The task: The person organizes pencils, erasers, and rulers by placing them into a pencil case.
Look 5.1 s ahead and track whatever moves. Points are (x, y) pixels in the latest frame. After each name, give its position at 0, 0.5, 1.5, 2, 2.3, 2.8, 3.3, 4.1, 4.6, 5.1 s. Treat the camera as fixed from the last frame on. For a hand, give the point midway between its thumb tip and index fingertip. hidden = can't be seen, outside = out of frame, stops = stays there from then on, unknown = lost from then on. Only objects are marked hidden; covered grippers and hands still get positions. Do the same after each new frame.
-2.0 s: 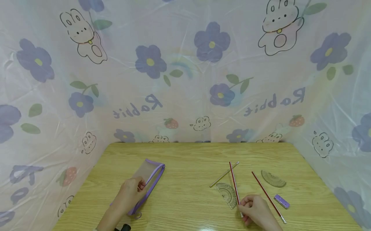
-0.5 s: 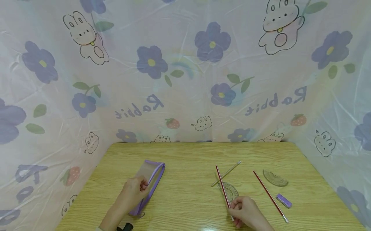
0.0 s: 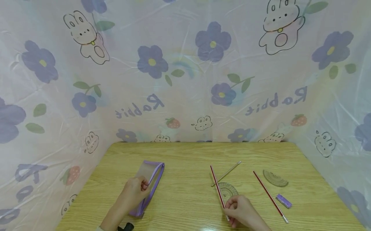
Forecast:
red pencil: (219, 192) (214, 192) (207, 191) (206, 191) (203, 191) (200, 191) (197, 190) (190, 189) (186, 188) (184, 188)
right hand: (226, 214) (221, 213) (214, 211) (213, 211) (210, 210) (207, 209) (205, 209) (198, 207) (194, 206) (192, 206)

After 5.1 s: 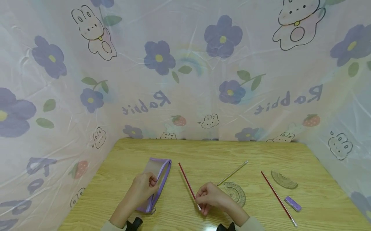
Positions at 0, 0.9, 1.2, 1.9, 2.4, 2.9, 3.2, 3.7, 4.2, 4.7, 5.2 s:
red pencil: (190, 187) (182, 188) (181, 187) (175, 186) (172, 186) (170, 184) (168, 184) (166, 185) (162, 186) (160, 186) hidden
right hand: (198, 205) (190, 205) (188, 206) (181, 204) (177, 201) (173, 200) (171, 199) (166, 200) (161, 200) (158, 199) (155, 200)

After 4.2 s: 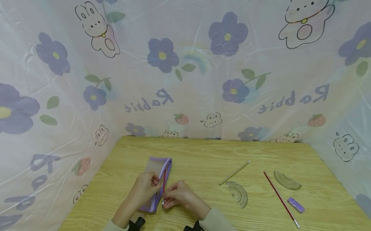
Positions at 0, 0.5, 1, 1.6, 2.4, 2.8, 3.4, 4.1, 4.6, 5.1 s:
right hand: (163, 198) (160, 198) (157, 199) (161, 195) (170, 188) (177, 186) (183, 185) (187, 185) (189, 185) (193, 186)

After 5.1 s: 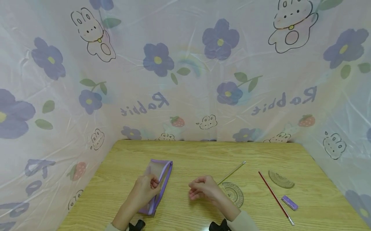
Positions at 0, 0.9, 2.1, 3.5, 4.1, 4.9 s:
right hand: (190, 188) (198, 188) (213, 190) (237, 189) (250, 193) (276, 198)

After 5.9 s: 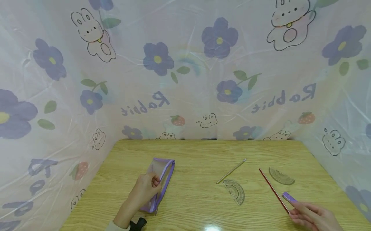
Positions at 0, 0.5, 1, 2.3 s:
right hand: (296, 205) (295, 211) (293, 214) (292, 217)

